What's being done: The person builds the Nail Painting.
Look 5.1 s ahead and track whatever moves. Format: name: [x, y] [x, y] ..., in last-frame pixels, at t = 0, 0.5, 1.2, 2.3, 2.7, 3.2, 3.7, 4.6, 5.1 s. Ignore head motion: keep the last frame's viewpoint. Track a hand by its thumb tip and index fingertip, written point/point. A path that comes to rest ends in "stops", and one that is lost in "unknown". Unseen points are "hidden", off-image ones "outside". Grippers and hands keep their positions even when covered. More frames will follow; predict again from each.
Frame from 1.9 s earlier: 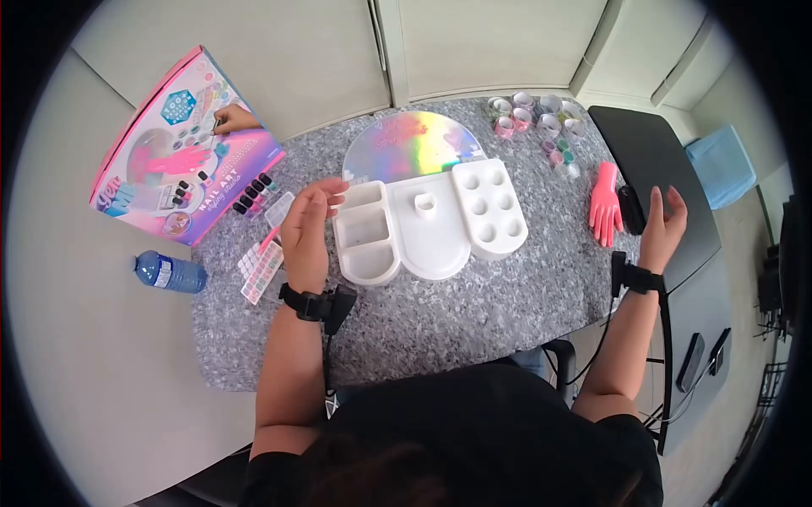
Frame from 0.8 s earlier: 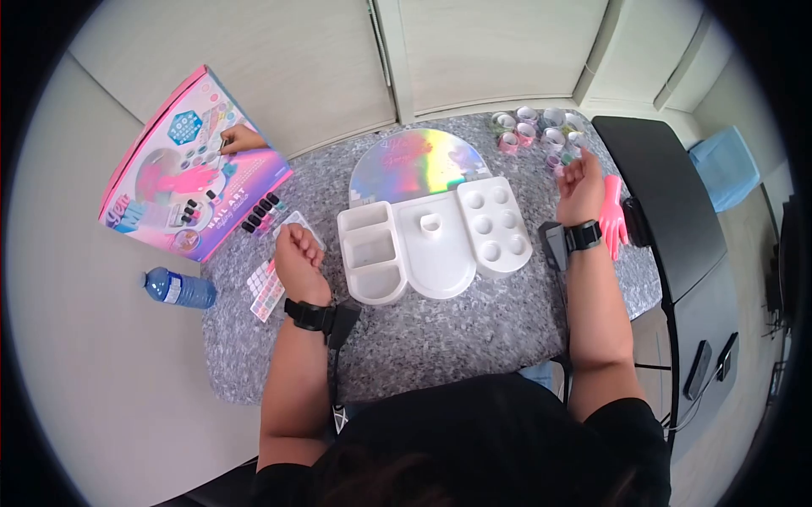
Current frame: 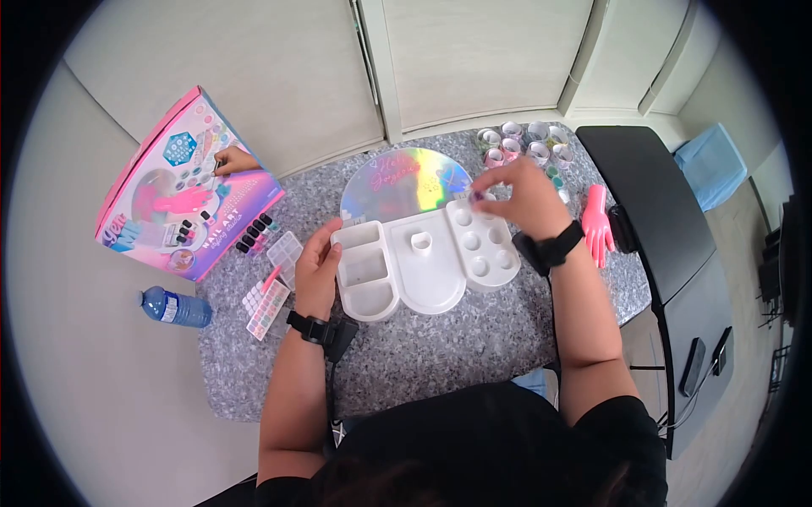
purple glitter pot: [477, 196] [465, 214] stops
green glitter pot: [557, 183] [557, 183] hidden [516, 196] [493, 207] stops
pink glitter pot: [545, 185] [545, 185] [545, 185] hidden hidden [547, 195] [481, 238] stops
teal glitter pot: [552, 172] [552, 172] [552, 172] [552, 172] [552, 172] [552, 172] [552, 172] [541, 191] [506, 233]
right hand: [481, 203]/[481, 186] [467, 220]/[464, 206] [543, 171]/[547, 162] [520, 202]/[519, 186] [501, 213]/[496, 199] [547, 203]/[544, 188] [488, 244]/[484, 235] [540, 195]/[543, 187] [512, 236]/[510, 222]

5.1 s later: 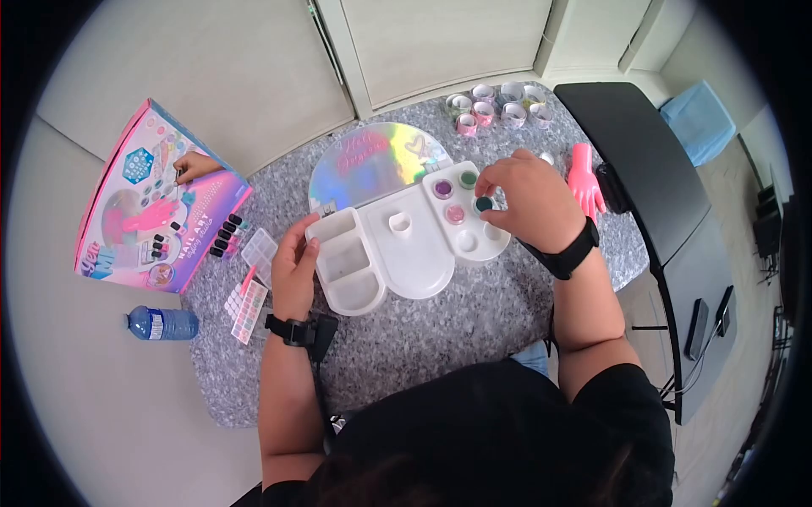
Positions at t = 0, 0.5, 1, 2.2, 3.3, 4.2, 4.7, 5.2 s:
teal glitter pot: [483, 204] [464, 208] stops
silver glitter pot: [546, 158] [546, 158] [545, 174] [440, 250] stops
white glitter pot: hidden hidden hidden [544, 172] [492, 230] [474, 234] stops
purple nail polish bottle: [219, 253] [219, 253] [219, 253] [219, 253] [219, 253] [213, 257] [310, 287] [310, 290]
left hand: [315, 237]/[314, 215] [315, 237]/[314, 214] [316, 243]/[308, 214] [317, 241]/[315, 217] [313, 239]/[309, 214] [216, 252]/[210, 253] [311, 287]/[302, 276] [245, 260]/[218, 243]
right hand: [491, 206]/[487, 191] [530, 184]/[520, 164] [554, 177]/[539, 162] [543, 172]/[541, 159] [497, 235]/[497, 217] [463, 156]/[448, 146] [456, 166]/[441, 157] [449, 171]/[437, 162]

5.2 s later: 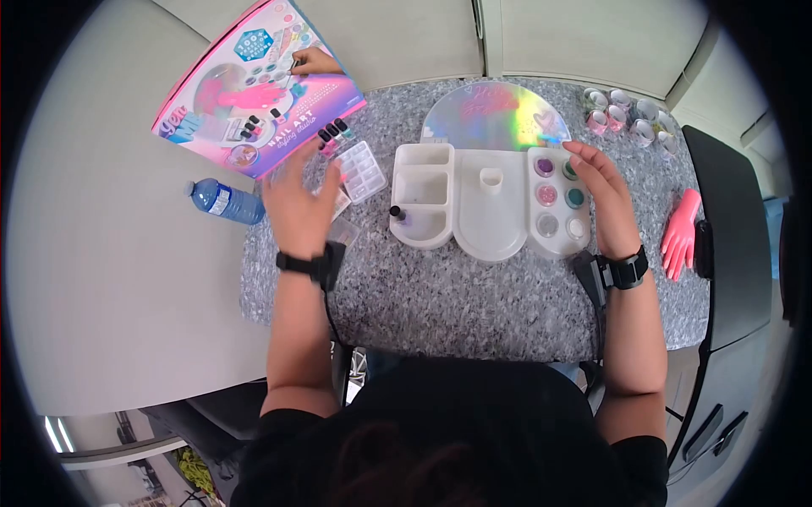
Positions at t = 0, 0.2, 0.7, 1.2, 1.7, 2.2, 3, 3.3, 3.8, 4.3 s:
pink nail polish bottle: [325, 148] [318, 144] [400, 207] [410, 217] stops
light pink nail polish bottle: [330, 141] [330, 141] [330, 141] [330, 141] [325, 138] [385, 181] [429, 215] stops
pale nail polish bottle: [337, 134] [337, 134] [337, 134] [337, 134] [337, 134] [337, 134] [337, 134] [333, 131] [428, 207] [434, 215]
left hand: [340, 164]/[317, 139] [317, 143]/[300, 133] [389, 199]/[382, 182] [411, 221]/[406, 201] [324, 134]/[308, 122] [368, 181]/[366, 162] [378, 172]/[356, 142] [333, 133]/[318, 126] [417, 205]/[412, 188] [435, 221]/[428, 209]

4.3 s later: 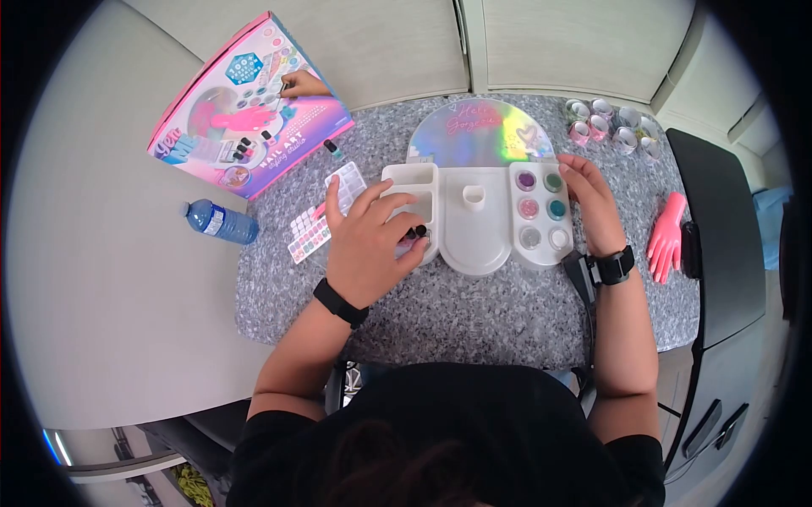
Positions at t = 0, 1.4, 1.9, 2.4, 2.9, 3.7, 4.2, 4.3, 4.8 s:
teal nail polish bottle: [334, 150] [399, 249] stops
dark patterned nail foil roll: [576, 110] [576, 110] [576, 110] [576, 110] [563, 84] [496, 306] stops
lilac nail foil roll: [601, 109] [601, 109] [601, 109] [593, 95] [585, 82] [519, 277] [516, 289] [511, 288] [498, 298]
left hand: [422, 239]/[414, 228] [391, 257]/[398, 241] [412, 257]/[415, 219] [458, 302]/[488, 266] [476, 310]/[499, 250] [458, 278]/[491, 259] [470, 315]/[490, 276] [476, 322]/[497, 291] [471, 315]/[476, 301]
right hand: [562, 165]/[557, 157] [554, 173]/[551, 162] [562, 166]/[566, 150] [591, 106]/[591, 101] [581, 81]/[578, 85] [529, 310]/[527, 295] [528, 311]/[525, 301] [521, 315]/[517, 304] [518, 322]/[513, 311]

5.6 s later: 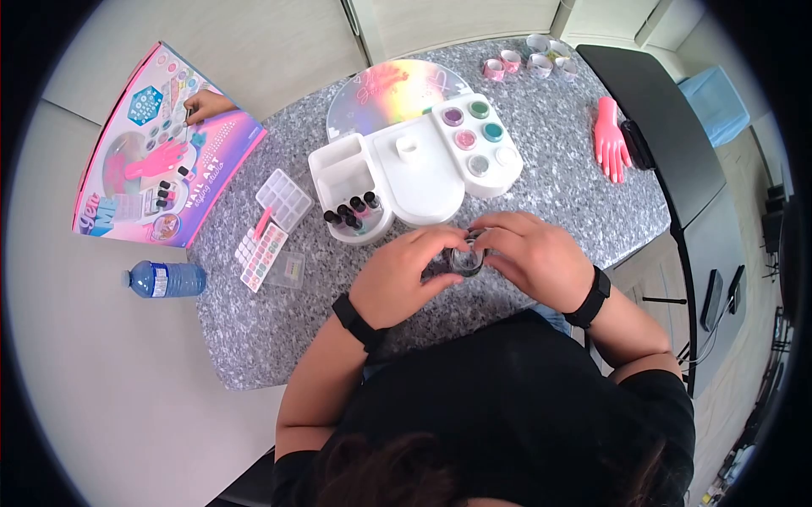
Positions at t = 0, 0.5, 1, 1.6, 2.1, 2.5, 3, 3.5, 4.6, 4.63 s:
silver-blue nail foil roll: [538, 44] [538, 44] [534, 31] [523, 232] [500, 236] [481, 237] [485, 252] [476, 257] stops
yellow nail foil roll: [558, 51] hidden hidden [524, 197] [531, 199] stops
left hand: [458, 280]/[463, 246] [446, 260]/[446, 235] [445, 256]/[448, 234] [462, 273]/[464, 247] [469, 273]/[469, 228] [452, 260]/[449, 228] [462, 293]/[467, 290] [454, 286]/[451, 280] [458, 289]/[462, 283] [459, 289]/[462, 282]
right hand: [494, 259]/[485, 244] [540, 60]/[539, 43] [539, 22]/[541, 28] [539, 237]/[533, 226] [517, 258]/[518, 248] [500, 261]/[497, 246] [492, 272]/[494, 261] [481, 281]/[479, 268] [507, 289]/[504, 281] [507, 288]/[504, 281]

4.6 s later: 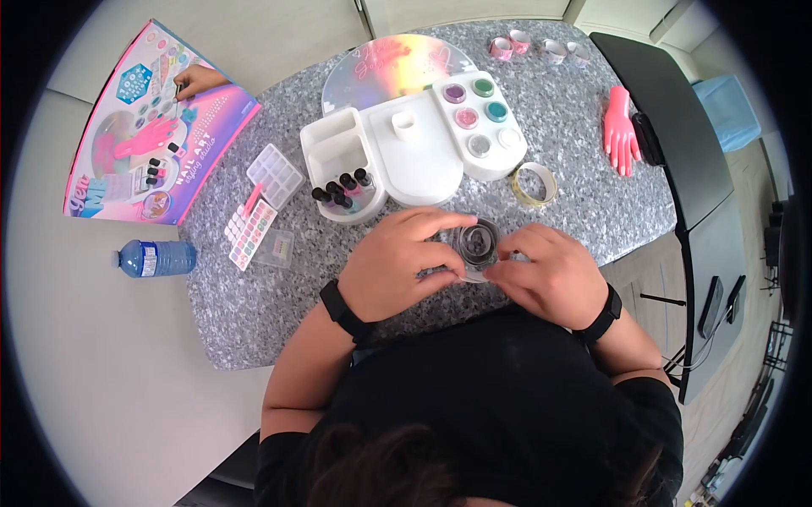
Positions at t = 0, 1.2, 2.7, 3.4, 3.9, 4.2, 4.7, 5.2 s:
dark patterned nail foil roll: [477, 242] [477, 242] [477, 242] [477, 242] [484, 234] [478, 242] [471, 244] [468, 217]
silver-blue nail foil roll: [476, 248] [488, 228] [488, 228] [488, 228] [485, 234] [478, 243] [472, 245] [466, 219]
yellow nail foil roll: [533, 185] [543, 184] [466, 221] [483, 231] [484, 233] [485, 232] [473, 247] [469, 223]
left hand: [451, 276]/[455, 269] [459, 265]/[462, 226] [445, 251]/[444, 205] [450, 267]/[454, 211] [460, 279]/[471, 234] [456, 272]/[460, 247] [454, 269]/[452, 249] [444, 246]/[442, 233]
right hand: [503, 278]/[500, 270] [545, 214]/[546, 191] [518, 277]/[512, 264] [516, 254]/[514, 238] [516, 237]/[498, 229] [541, 221]/[521, 212] [516, 260]/[499, 261] [479, 242]/[479, 173]

